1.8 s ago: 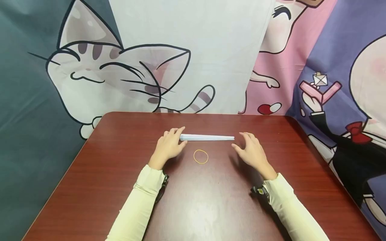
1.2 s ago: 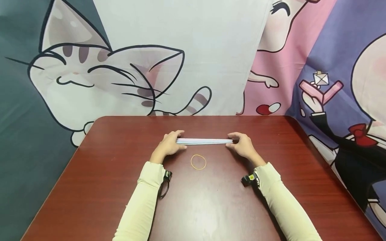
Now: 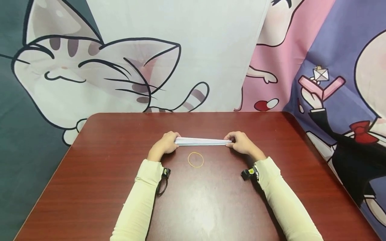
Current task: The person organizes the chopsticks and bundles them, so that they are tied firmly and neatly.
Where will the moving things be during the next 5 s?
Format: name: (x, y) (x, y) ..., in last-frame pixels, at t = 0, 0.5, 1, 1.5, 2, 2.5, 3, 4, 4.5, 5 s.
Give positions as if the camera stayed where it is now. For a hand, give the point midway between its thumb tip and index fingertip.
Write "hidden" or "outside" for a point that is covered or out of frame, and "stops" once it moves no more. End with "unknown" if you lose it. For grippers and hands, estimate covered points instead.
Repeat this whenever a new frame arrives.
bundle of pale chopsticks: (203, 142) (203, 141) (202, 142) (203, 140) (205, 136) (206, 130) (206, 128) (211, 126) (212, 124) (214, 123)
left hand: (178, 143) (178, 143) (178, 144) (178, 142) (182, 138) (182, 129) (182, 128) (190, 124) (199, 124) (202, 124)
right hand: (226, 143) (226, 144) (226, 143) (227, 142) (227, 138) (230, 131) (229, 129) (230, 126) (231, 124) (229, 120)

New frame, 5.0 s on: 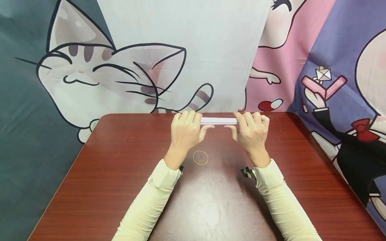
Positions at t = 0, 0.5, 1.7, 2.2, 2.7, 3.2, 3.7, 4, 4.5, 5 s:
bundle of pale chopsticks: (217, 121) (215, 117) (213, 118) (209, 114) (210, 113) (206, 111) (204, 112) (206, 112) (206, 116) (207, 118)
yellow rubber band: (200, 158) (200, 158) (200, 158) (200, 158) (202, 154) (204, 150) (247, 118) (259, 112) (253, 109) (250, 113)
left hand: (205, 122) (203, 118) (199, 118) (192, 116) (192, 113) (186, 112) (184, 113) (186, 114) (189, 118) (192, 119)
right hand: (231, 118) (233, 117) (225, 116) (263, 105) unknown

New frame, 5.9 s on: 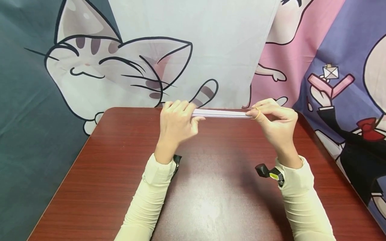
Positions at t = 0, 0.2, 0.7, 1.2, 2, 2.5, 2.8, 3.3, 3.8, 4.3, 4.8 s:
yellow rubber band: (258, 114) (253, 114) (255, 116) (259, 112) (256, 115) (258, 113) (251, 114) (245, 119) (253, 115) (259, 113) (255, 116)
left hand: (196, 114) (195, 114) (193, 111) (190, 108) (194, 113) (196, 114) (195, 114) (191, 111) (191, 109) (193, 111) (196, 114)
right hand: (251, 113) (247, 110) (252, 108) (259, 104) (246, 107) (250, 107) (245, 111) (235, 123) (255, 110) (255, 102) (254, 113)

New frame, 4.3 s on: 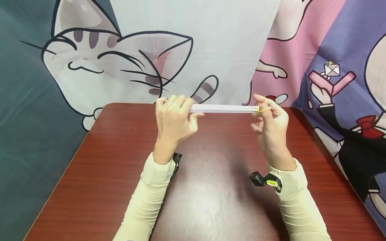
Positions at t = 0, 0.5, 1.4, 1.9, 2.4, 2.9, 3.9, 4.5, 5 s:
bundle of pale chopsticks: (212, 108) (213, 112) (215, 110) (218, 112) (220, 112) (220, 111) (223, 115) (221, 114) (224, 116)
yellow rubber band: (260, 110) (256, 114) (246, 111) (245, 114) (239, 114) (235, 112) (229, 115) (226, 114) (229, 116)
left hand: (194, 108) (197, 111) (196, 109) (200, 111) (202, 111) (200, 110) (205, 113) (203, 112) (204, 116)
right hand: (256, 99) (255, 110) (250, 113) (245, 116) (238, 115) (234, 112) (227, 115) (241, 116) (246, 118)

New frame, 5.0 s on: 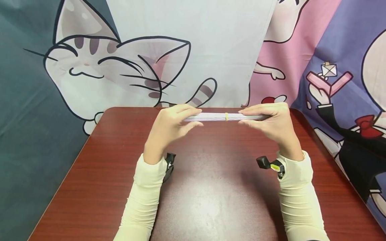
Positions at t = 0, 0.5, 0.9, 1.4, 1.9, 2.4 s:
bundle of pale chopsticks: (221, 117) (222, 117) (221, 117) (215, 113) (211, 112) (208, 119)
yellow rubber band: (226, 117) (225, 118) (225, 117) (218, 113) (213, 112) (210, 119)
left hand: (201, 117) (198, 119) (197, 118) (191, 115) (190, 111) (188, 118)
right hand: (243, 119) (243, 120) (245, 119) (238, 112) (230, 112) (228, 120)

